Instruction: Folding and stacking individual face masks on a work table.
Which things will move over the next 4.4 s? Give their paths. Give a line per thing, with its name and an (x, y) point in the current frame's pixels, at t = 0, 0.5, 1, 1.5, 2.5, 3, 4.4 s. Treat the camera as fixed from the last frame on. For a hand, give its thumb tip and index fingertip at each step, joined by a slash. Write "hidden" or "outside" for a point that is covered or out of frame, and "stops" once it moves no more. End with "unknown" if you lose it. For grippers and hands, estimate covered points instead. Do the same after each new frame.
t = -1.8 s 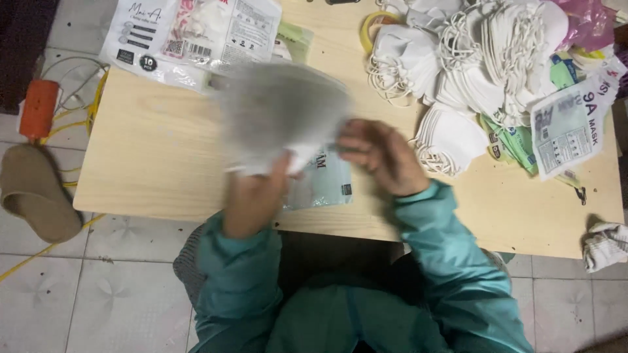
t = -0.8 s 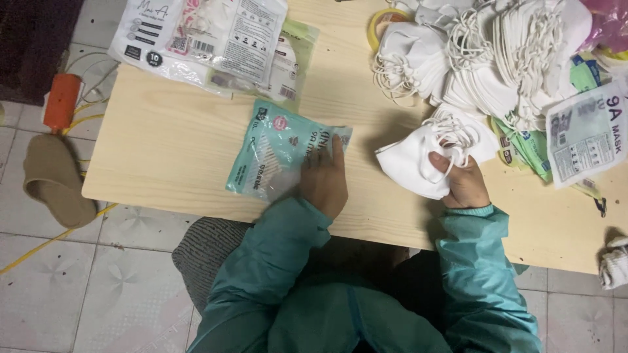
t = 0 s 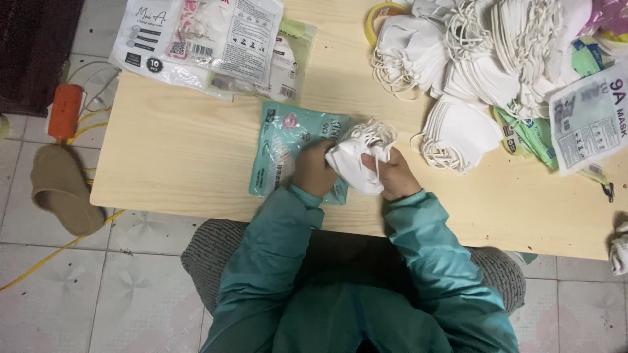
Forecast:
stack of white face masks: (359, 160) (358, 167) (365, 173) (365, 175) hidden hidden hidden
teal mask pouch: (294, 150) (286, 160) (290, 167) (286, 166) (274, 155) (196, 158) (168, 135)
left hand: (342, 153)/(340, 145) (335, 166)/(336, 139) (352, 169)/(360, 132) (352, 169)/(358, 129) (307, 149)/(294, 113) (329, 163)/(313, 125) (364, 151)/(370, 140)
right hand: (361, 156)/(362, 148) (345, 167)/(343, 155) (353, 179)/(349, 172) (353, 182)/(354, 188) (325, 221)/(330, 165) (252, 177)/(259, 175) (441, 124)/(459, 98)

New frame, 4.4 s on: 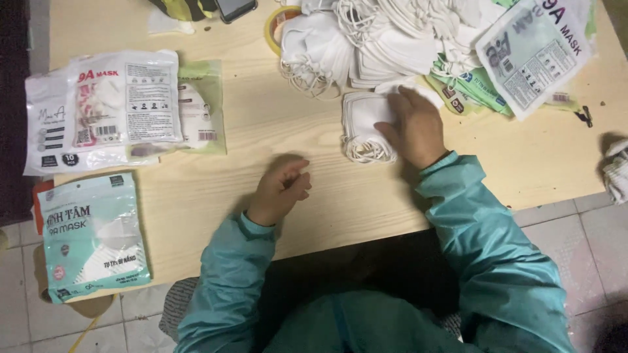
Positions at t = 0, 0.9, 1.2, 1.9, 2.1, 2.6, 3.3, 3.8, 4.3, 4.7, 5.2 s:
stack of white face masks: hidden (322, 180) (318, 182) (319, 192) (320, 194) (323, 194) (327, 187) (314, 179) (319, 188) stops
white face mask: hidden (381, 129) (379, 129) (340, 191) (339, 193) (335, 195) hidden hidden hidden hidden hidden
white face mask: hidden hidden hidden (382, 129) (382, 129) (382, 129) (379, 130) (370, 164) (330, 187) hidden hidden
left hand: (305, 177)/(309, 164) (294, 165)/(304, 161) (291, 168)/(298, 166) (301, 174)/(309, 163) (304, 177)/(311, 165) (309, 179)/(316, 165) (298, 169)/(304, 162) (281, 167)/(288, 159) (296, 169)/(303, 156) stops
right hand: (380, 126)/(390, 95) (389, 127)/(400, 101) (389, 130)/(397, 113) (342, 176)/(349, 169) (342, 178)/(349, 171) (338, 182)/(343, 173) (389, 128)/(399, 104) (380, 144)/(387, 133) (338, 168)/(343, 159) (375, 123)/(386, 107) (389, 132)/(396, 106)

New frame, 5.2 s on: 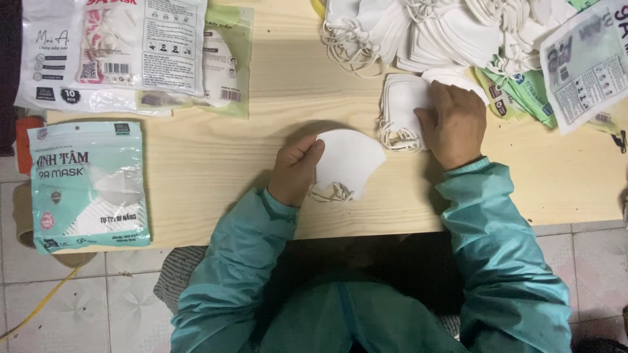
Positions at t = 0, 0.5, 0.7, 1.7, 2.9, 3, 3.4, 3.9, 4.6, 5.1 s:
white face mask: (409, 106) (411, 107) (401, 118) (352, 167) hidden hidden hidden hidden hidden hidden
white face mask: hidden hidden hidden (417, 101) (413, 106) (416, 106) (361, 160) (354, 165) hidden hidden
right hand: (422, 112)/(435, 83) (437, 103)/(444, 102) (433, 108)/(437, 105) (360, 148)/(366, 138) (442, 95)/(446, 92) (449, 93)/(458, 91) (377, 137)/(380, 130) (365, 144)/(369, 138) (418, 111)/(437, 82) (435, 97)/(439, 92)

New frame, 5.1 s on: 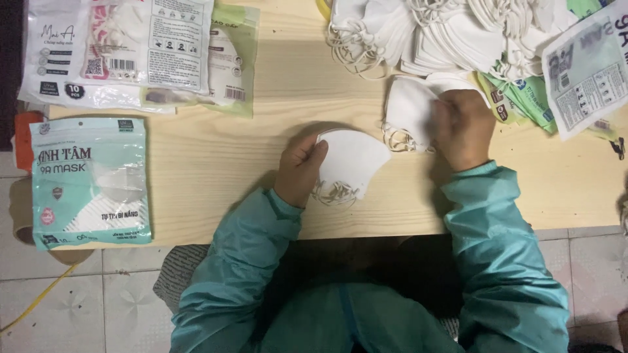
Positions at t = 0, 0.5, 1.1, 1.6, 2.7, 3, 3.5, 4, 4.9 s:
white face mask: (412, 110) (398, 159) (365, 166) (363, 163) (362, 161) (356, 161) (365, 162) hidden hidden
white face mask: hidden (418, 101) (418, 101) (418, 101) (418, 101) (418, 101) (418, 101) (418, 101) (378, 159)
left hand: (324, 143)/(330, 131) (316, 142)/(322, 130) (323, 143)/(333, 129) (324, 145)/(336, 136) (323, 141)/(338, 138) (325, 145)/(335, 140) (324, 142)/(334, 139) (335, 151)/(342, 139) (338, 150)/(342, 141)
right hand: (438, 101)/(442, 96) (408, 135)/(415, 122) (380, 145)/(383, 134) (379, 141)/(382, 133) (377, 142)/(380, 133) (379, 142)/(377, 132) (385, 141)/(384, 129) (390, 134)/(390, 128) (393, 143)/(396, 132)

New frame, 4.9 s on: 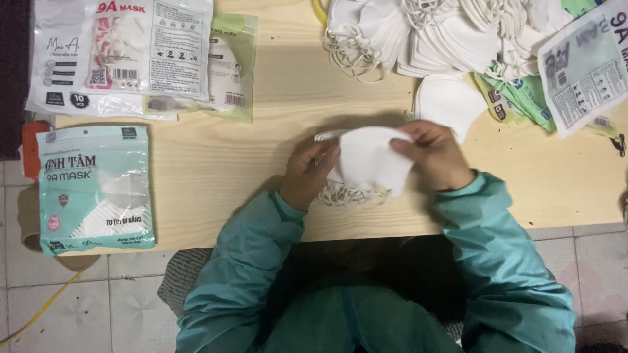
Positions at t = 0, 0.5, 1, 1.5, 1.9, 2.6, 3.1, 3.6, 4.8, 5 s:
stack of white face masks: (343, 172) (355, 172) (353, 169) (353, 169) (347, 172) (354, 173) (362, 174) (357, 173) (352, 174) (351, 173)
white face mask: (448, 103) (448, 103) (432, 113) (434, 110) (377, 166) (368, 173) hidden hidden hidden hidden
white face mask: hidden hidden hidden hidden (435, 107) (435, 107) (435, 107) (431, 110) (359, 170) (354, 172)
left hand: (335, 151)/(339, 143) (335, 152)/(339, 148) (327, 154)/(331, 151) (330, 146)/(335, 141) (324, 156)/(334, 154) (336, 154)/(350, 154) (333, 153)/(342, 146) (333, 153)/(344, 145) (327, 147)/(340, 143) (327, 148)/(336, 138)
right hand: (389, 144)/(392, 132) (448, 106)/(472, 77) (432, 118)/(450, 92) (465, 95)/(470, 91) (393, 145)/(396, 135) (379, 155)/(380, 145) (431, 115)/(450, 84) (429, 114)/(453, 86) (368, 154)/(372, 153) (366, 156)/(369, 155)

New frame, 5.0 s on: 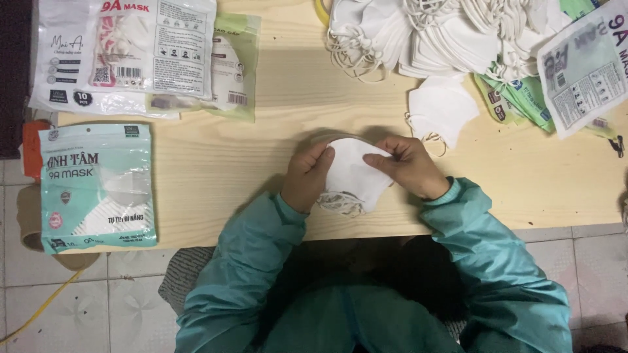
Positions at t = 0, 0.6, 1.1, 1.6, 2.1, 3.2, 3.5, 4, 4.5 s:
stack of white face masks: (352, 174) (356, 174) (346, 173) (352, 174) (357, 172) (343, 176) (353, 175) (330, 148) (329, 146)
white face mask: (440, 112) (432, 116) (396, 153) (360, 169) hidden hidden hidden hidden hidden
white face mask: hidden hidden (440, 102) (440, 102) (440, 102) (382, 172) (362, 176) hidden hidden
left hand: (329, 148)/(338, 138) (327, 146)/(337, 136) (326, 145)/(336, 136) (331, 149)/(341, 136) (330, 150)/(336, 137) (331, 141)/(340, 129) (330, 151)/(342, 146) (291, 121)/(292, 118) (286, 123)/(291, 115)
right hand: (367, 157)/(371, 156) (431, 114)/(449, 91) (398, 151)/(404, 139) (360, 165)/(365, 156) (432, 103)/(449, 89) (382, 148)/(377, 154) (365, 158)/(369, 162) (378, 130)/(383, 123) (362, 154)/(376, 132)

